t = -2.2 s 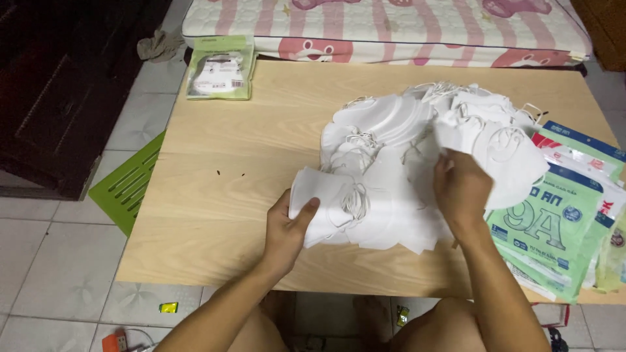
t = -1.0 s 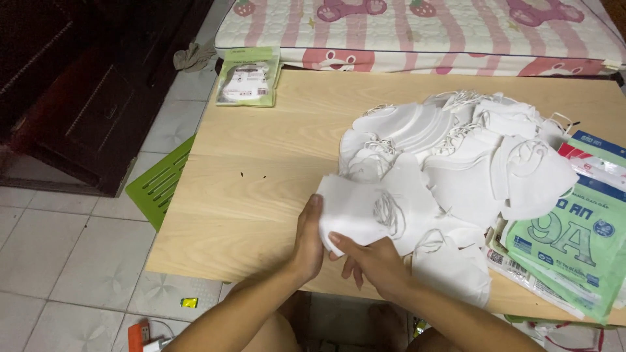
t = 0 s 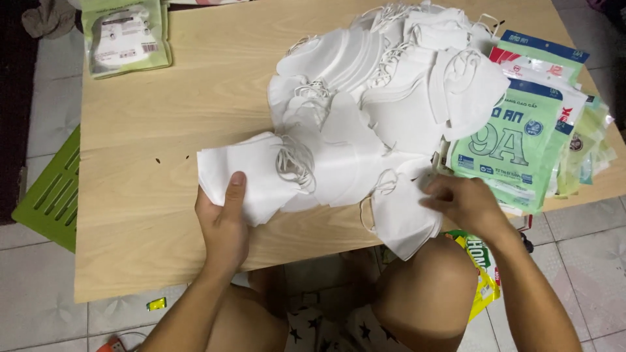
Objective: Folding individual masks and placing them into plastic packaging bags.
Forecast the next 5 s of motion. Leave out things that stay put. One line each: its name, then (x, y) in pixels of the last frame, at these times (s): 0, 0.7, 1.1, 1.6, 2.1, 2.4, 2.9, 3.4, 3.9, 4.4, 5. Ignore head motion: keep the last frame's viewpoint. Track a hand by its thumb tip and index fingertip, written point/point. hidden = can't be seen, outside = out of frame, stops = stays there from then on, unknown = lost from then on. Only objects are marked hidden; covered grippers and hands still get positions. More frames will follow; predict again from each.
stack of white face masks: (252, 178) (293, 185) (301, 194) (292, 179) (291, 178) (291, 177) (285, 175) (295, 164) (310, 139) (316, 138) (319, 139)
single white face mask: (409, 209) (323, 217) (309, 201) hidden hidden hidden hidden hidden hidden hidden hidden
left hand: (237, 172)/(228, 157) (297, 186)/(293, 174) (301, 191)/(294, 170) (288, 179)/(280, 158) (294, 172)/(277, 153) (276, 168)/(263, 145) (293, 181)/(284, 161) (281, 170)/(274, 149) (281, 137)/(262, 108) (257, 96)/(291, 125) (294, 133)/(282, 96)
right hand: (426, 200)/(426, 194) (333, 213)/(307, 203) (297, 169)/(292, 167) (301, 192)/(281, 146) (293, 190)/(286, 144) (291, 188)/(289, 144) (288, 182)/(294, 159) (300, 178)/(315, 163) (319, 136)/(315, 114) (318, 134)/(329, 113) (343, 115)/(346, 104)

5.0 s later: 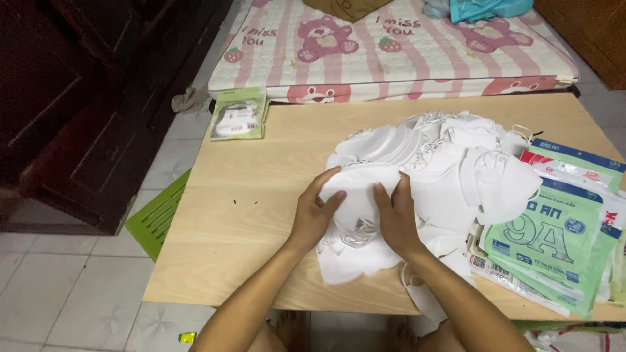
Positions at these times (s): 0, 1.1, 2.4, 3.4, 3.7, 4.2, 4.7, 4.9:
stack of white face masks: (360, 198) (331, 227) (328, 249) stops
left hand: (341, 191)/(337, 164) (322, 182)/(316, 193) (334, 203)/(324, 218) (335, 205)/(326, 221) (333, 204)/(326, 221) (330, 205)/(324, 220) stops
right hand: (380, 183)/(385, 177) (324, 258)/(334, 233) (346, 233)/(342, 233) (345, 236)/(345, 226) (344, 236)/(340, 238) (336, 248)/(330, 241) (343, 245)/(342, 246) (341, 247)/(330, 245)

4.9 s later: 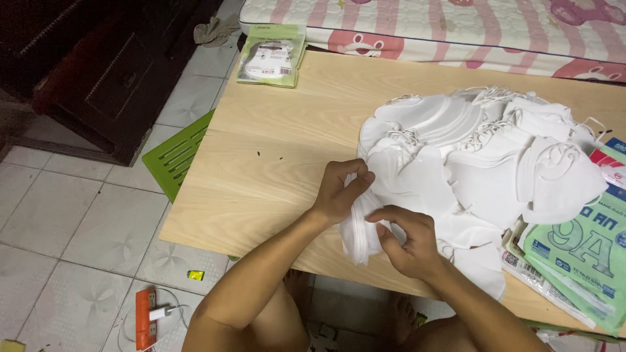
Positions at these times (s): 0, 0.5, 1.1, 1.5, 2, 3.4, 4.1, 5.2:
left hand: (369, 172)/(364, 190) (370, 170)/(363, 190) (370, 174)/(363, 192) (368, 173)/(365, 192) (367, 182)/(365, 198) (374, 193)/(356, 207) stops
right hand: (380, 223)/(368, 219) (374, 221)/(372, 217) (381, 222)/(366, 221) (366, 230)/(365, 221) (361, 240)/(363, 227) (367, 243)/(376, 249) (367, 250)/(367, 244) (371, 240)/(384, 253)

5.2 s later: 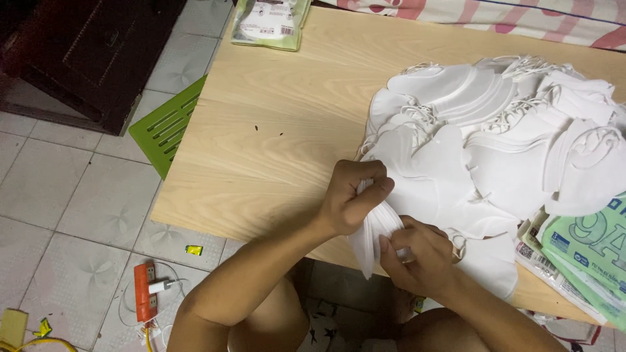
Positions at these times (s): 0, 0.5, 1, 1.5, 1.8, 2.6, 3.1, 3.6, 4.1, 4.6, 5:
stack of white face masks: (374, 230) (376, 227) (372, 225) (376, 223) (376, 221) (379, 199) (399, 181) (389, 183) (392, 188) (401, 171) (371, 184)
left hand: (389, 182)/(367, 198) (388, 173)/(368, 194) (389, 176)/(373, 195) (389, 171)/(359, 189) (388, 171)/(365, 193) (372, 160)/(380, 172) (407, 185)/(402, 163) (392, 174)/(387, 163) (397, 199)/(397, 177) (391, 173)/(385, 148) (366, 195)/(370, 181)
right hand: (383, 237)/(397, 253) (383, 240)/(379, 230) (377, 241)/(373, 236) (396, 237)/(376, 239) (382, 236)/(380, 238) (376, 218)/(383, 220) (412, 173)/(410, 159) (404, 176)/(403, 165) (388, 193)/(386, 180) (391, 188)/(406, 172) (389, 205)/(384, 185)

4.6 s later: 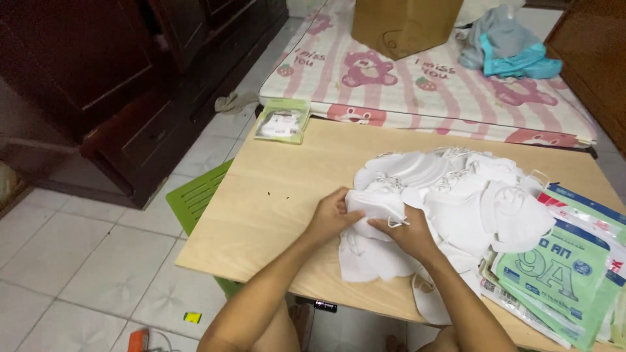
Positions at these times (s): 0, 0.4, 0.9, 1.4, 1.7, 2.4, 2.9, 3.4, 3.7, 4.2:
stack of white face masks: (376, 211) (358, 233) (383, 195) (368, 223) (373, 212) (348, 232) (346, 239) stops
left hand: (369, 213)/(364, 197) (354, 243)/(358, 232) (374, 203)/(363, 180) (360, 227)/(365, 211) (367, 202)/(358, 185) (361, 209)/(351, 211) stops
right hand: (369, 222)/(379, 212) (373, 248)/(368, 234) (369, 209)/(379, 210) (378, 228)/(375, 214) (383, 222)/(392, 221) (349, 240)/(357, 240) (367, 231)/(364, 229) (361, 235)/(353, 228) (359, 239)/(355, 232) (365, 234)/(359, 233)

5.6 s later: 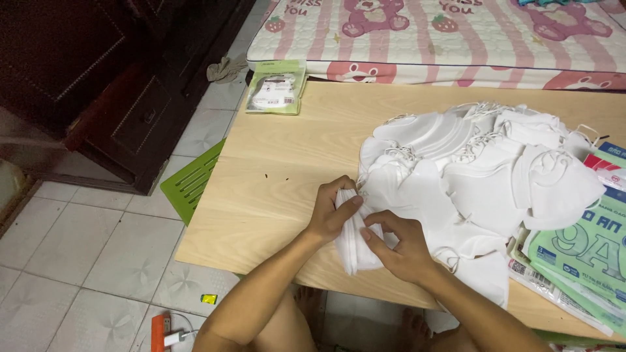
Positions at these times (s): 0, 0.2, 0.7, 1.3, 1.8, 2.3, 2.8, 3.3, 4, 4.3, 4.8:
right hand: (368, 230)/(365, 225) (370, 228)/(376, 223) (373, 231)/(363, 230) (361, 237)/(360, 229) (358, 238)/(360, 229) (365, 239)/(365, 230) (371, 232)/(360, 230) (358, 238)/(358, 231) (368, 237)/(372, 236) (371, 234)/(357, 232) (357, 239)/(356, 231)

